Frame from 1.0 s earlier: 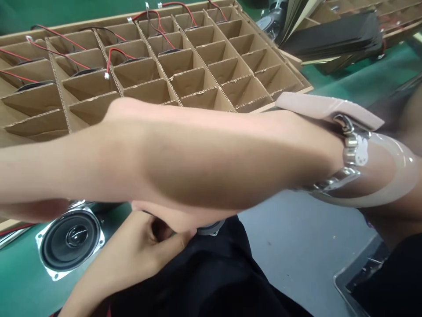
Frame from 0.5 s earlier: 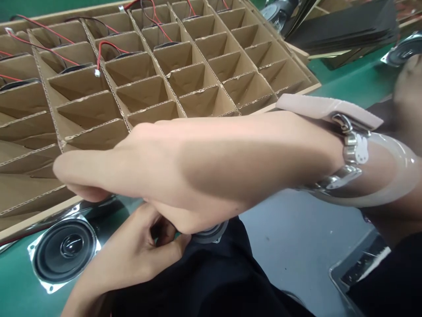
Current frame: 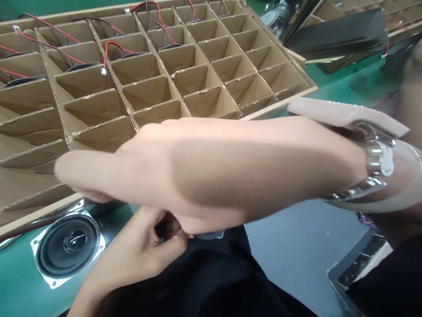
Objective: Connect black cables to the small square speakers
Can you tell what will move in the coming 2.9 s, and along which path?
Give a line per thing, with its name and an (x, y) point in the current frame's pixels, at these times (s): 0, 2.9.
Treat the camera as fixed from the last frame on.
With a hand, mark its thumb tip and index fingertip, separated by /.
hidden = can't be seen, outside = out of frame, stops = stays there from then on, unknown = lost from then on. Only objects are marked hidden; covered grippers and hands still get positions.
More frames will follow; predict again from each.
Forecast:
left hand: (186, 228)/(182, 229) (187, 231)/(189, 235)
right hand: (178, 190)/(139, 201) (178, 224)/(180, 224)

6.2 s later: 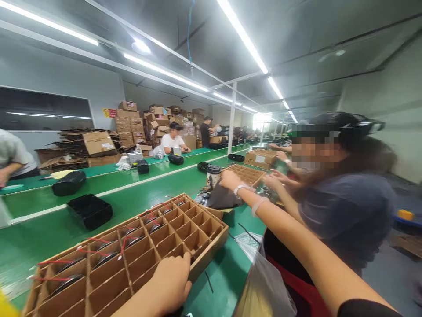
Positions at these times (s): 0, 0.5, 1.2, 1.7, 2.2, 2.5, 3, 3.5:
cardboard tray with dividers: (138, 255) (141, 257) (133, 265) (141, 258) (148, 261) stops
black foam sheet: hidden (221, 179) (211, 269) (215, 274) (222, 272) (224, 267) stops
left hand: (189, 283)/(189, 264) (194, 269)/(189, 265) (195, 263)/(189, 262) (195, 263)/(190, 263) outside/(229, 285) outside/(222, 286) outside/(224, 291) outside/(223, 295)

